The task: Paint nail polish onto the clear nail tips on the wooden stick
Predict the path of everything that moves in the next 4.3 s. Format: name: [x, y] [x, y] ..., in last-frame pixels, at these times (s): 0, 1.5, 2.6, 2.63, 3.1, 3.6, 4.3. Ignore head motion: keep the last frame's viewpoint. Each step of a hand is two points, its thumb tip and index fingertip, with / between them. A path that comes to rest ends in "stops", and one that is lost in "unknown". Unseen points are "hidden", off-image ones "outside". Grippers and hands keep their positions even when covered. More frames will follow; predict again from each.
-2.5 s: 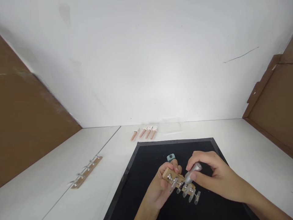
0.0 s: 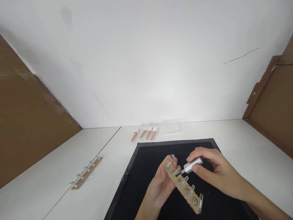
wooden stick with clear nail tips: [184, 188] [184, 192] [183, 191] [184, 191] [187, 187] [186, 188] [182, 204]
silver nail polish brush cap: [193, 165] [194, 161] [198, 163] [198, 164] [203, 177] [202, 177] [208, 171]
left hand: [164, 165]/[171, 162] [165, 166]/[171, 165] [164, 179]/[170, 169] [164, 181]/[170, 169] [170, 195]/[174, 174] [168, 195]/[173, 174] [170, 200]/[177, 184]
right hand: [191, 165]/[185, 166] [191, 160]/[188, 161] [195, 157]/[193, 165] [195, 158]/[194, 166] [201, 178]/[200, 185] [200, 175]/[198, 184] [204, 165]/[205, 174]

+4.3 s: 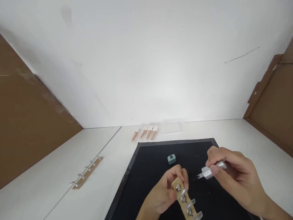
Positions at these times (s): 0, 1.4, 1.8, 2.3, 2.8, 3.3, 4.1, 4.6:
wooden stick with clear nail tips: [186, 204] [193, 203] [192, 203] [193, 202] [193, 201] [192, 200] [192, 199] [192, 197]
silver nail polish brush cap: [213, 170] [205, 193] [208, 189] [209, 192] [208, 192] [210, 189] [209, 193] [207, 195]
left hand: [173, 199]/[180, 183] [182, 205]/[189, 187] [182, 206]/[188, 186] [183, 203]/[189, 184] [182, 201]/[189, 183] [182, 202]/[188, 182] [182, 198]/[188, 181] [182, 197]/[188, 181]
right hand: [208, 164]/[210, 173] [202, 185]/[201, 203] [207, 181]/[206, 198] [203, 184]/[204, 201] [203, 183]/[201, 203] [204, 179]/[204, 198] [202, 186]/[203, 203] [207, 191]/[204, 205]

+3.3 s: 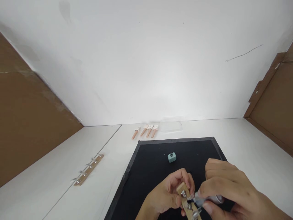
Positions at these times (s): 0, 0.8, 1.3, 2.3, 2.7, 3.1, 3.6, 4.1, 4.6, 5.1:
wooden stick with clear nail tips: [189, 207] [189, 205] [189, 203] [190, 205] [188, 207] [188, 207] [191, 206] [190, 206] [187, 207] [196, 204]
silver nail polish brush cap: [207, 199] [205, 203] [203, 205] [202, 199] [205, 190] [206, 194] [204, 197] [206, 198] [208, 187] [202, 182]
left hand: [178, 209]/[185, 187] [178, 204]/[185, 185] [179, 204]/[186, 185] [180, 201]/[187, 184] [177, 202]/[186, 185] [175, 204]/[183, 185] [175, 214]/[179, 188] [174, 215]/[179, 189] [172, 208]/[179, 188] [177, 193]/[182, 180]
right hand: [201, 188]/[201, 209] [198, 197]/[199, 213] [203, 202]/[201, 214] [198, 189]/[195, 205] [206, 183]/[201, 196] [206, 184]/[203, 200] [200, 188]/[196, 203] [202, 188]/[201, 206] [208, 180]/[203, 192] [206, 181]/[197, 193]

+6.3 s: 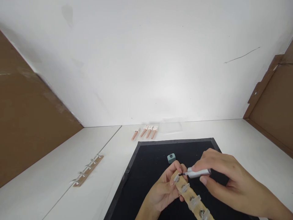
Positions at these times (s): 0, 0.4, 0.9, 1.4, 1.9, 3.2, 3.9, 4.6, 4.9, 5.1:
wooden stick with clear nail tips: [192, 199] [194, 195] [190, 203] [191, 200] [190, 198] [191, 197] [186, 180] [179, 174] stops
silver nail polish brush cap: [198, 172] [194, 179] [199, 167] [195, 173] [196, 176] [195, 178] [202, 162] [197, 160] [193, 166] [192, 168]
left hand: [174, 185]/[179, 172] [175, 184]/[181, 169] [171, 188]/[178, 176] [172, 186]/[178, 174] [172, 184]/[179, 173] [171, 180]/[179, 171] [173, 160]/[174, 159] [167, 156]/[169, 152] [166, 159]/[169, 152] [167, 159]/[169, 153]
right hand: [202, 174]/[190, 178] [201, 181]/[189, 188] [204, 172]/[193, 172] [201, 176]/[190, 182] [202, 178]/[191, 184] [201, 178]/[188, 186] [207, 167]/[196, 167] [200, 167]/[189, 164] [200, 174]/[185, 172] [201, 176]/[185, 176]

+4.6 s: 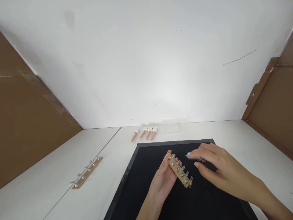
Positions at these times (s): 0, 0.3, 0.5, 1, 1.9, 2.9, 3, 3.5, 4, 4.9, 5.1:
wooden stick with clear nail tips: [179, 171] [178, 169] [178, 170] [179, 172] [175, 177] [172, 182] [172, 182] [169, 185] [158, 195] [161, 198] [159, 199]
silver nail polish brush cap: [195, 156] [191, 162] [191, 164] [188, 168] [188, 176] [191, 174] [189, 178] [186, 180] [185, 191] [188, 186] [191, 181]
left hand: [168, 154]/[170, 151] [167, 157]/[169, 151] [168, 158]/[170, 152] [168, 158]/[172, 152] [164, 162]/[173, 156] [158, 172]/[168, 163] [157, 175]/[168, 163] [151, 174]/[165, 162] [135, 179]/[155, 166] [137, 186]/[156, 170] [137, 186]/[155, 170]
right hand: [198, 163]/[188, 160] [198, 169]/[184, 168] [199, 171]/[184, 171] [197, 172]/[190, 185] [199, 180]/[179, 181] [200, 178]/[180, 179] [200, 182]/[180, 184] [199, 182]/[172, 186] [203, 196]/[165, 206] [203, 186]/[170, 195] [203, 186]/[175, 191]

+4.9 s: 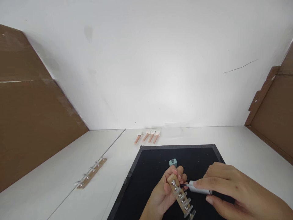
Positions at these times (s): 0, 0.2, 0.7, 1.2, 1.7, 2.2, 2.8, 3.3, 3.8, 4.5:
wooden stick with clear nail tips: [180, 196] [179, 197] [184, 191] [182, 194] [180, 195] [188, 194] [185, 197] [185, 188] stops
silver nail polish brush cap: [200, 188] [201, 185] [197, 193] [200, 189] [202, 185] [196, 186] [199, 181] [202, 188] stops
left hand: [165, 187]/[174, 176] [165, 187]/[173, 176] [170, 183]/[178, 172] [168, 186]/[176, 174] [167, 183]/[176, 175] [177, 175]/[182, 166] [178, 177]/[180, 169] [169, 178]/[176, 168] [170, 180]/[175, 169] [167, 180]/[173, 169]
right hand: [209, 189]/[189, 193] [209, 189]/[191, 191] [206, 196]/[190, 203] [211, 192]/[192, 195] [210, 189]/[194, 190] [205, 189]/[187, 191] [206, 186]/[191, 185] [209, 190]/[191, 192] [208, 194]/[191, 198] [210, 192]/[192, 196]

